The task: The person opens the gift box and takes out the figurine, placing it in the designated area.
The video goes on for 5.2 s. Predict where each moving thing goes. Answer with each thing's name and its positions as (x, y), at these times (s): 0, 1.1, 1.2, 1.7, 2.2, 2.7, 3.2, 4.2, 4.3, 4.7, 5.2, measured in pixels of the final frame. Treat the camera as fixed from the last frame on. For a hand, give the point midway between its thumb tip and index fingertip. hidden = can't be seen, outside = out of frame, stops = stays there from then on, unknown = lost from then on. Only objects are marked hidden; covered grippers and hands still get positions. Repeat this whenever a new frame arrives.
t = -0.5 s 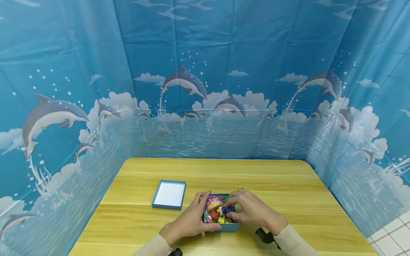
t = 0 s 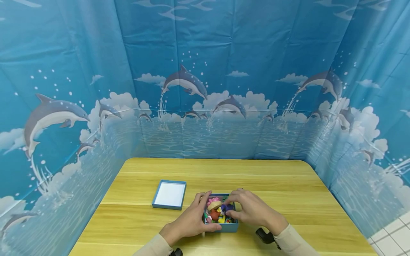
yellow and purple figurine: (229, 208) (228, 203) (229, 203) (230, 202) (232, 201) (233, 202) (234, 200) (240, 196) (240, 196) (245, 193) (249, 192)
right hand: (230, 211) (229, 205) (230, 205) (231, 204) (233, 204) (234, 204) (236, 202) (243, 198) (244, 198) (248, 196) (253, 193)

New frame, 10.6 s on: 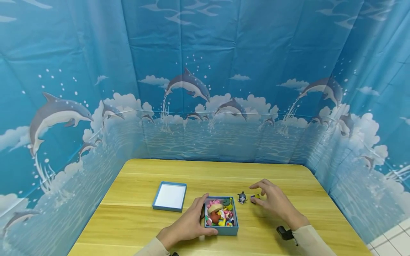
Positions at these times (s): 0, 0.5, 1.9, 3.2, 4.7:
right hand: (257, 194) (253, 194) (240, 201) (228, 211) (215, 220)

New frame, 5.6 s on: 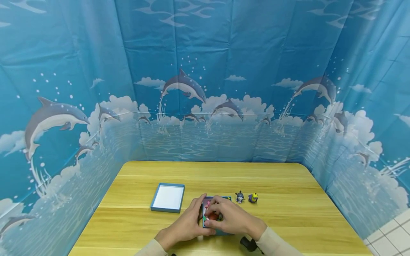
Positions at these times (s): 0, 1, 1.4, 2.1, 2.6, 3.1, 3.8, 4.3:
small pink and green figurine: (206, 218) (207, 217) (207, 213) (213, 210) (216, 208) (218, 207) (221, 206) (224, 204)
right hand: (211, 221) (212, 222) (212, 217) (218, 210) (220, 210) (221, 208) (224, 208) (228, 203)

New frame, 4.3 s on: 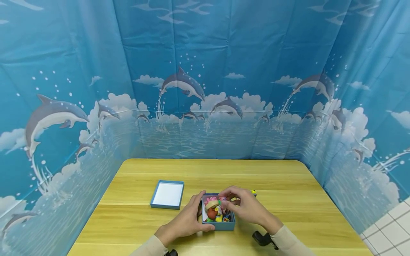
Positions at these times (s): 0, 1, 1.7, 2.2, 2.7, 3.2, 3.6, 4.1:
small pink and green figurine: (223, 201) (231, 196) (236, 194) (240, 194) (244, 192) (251, 191) (255, 191) (259, 190)
right hand: (226, 200) (234, 196) (240, 195) (244, 192) (249, 192) (255, 191) (259, 190) (264, 190)

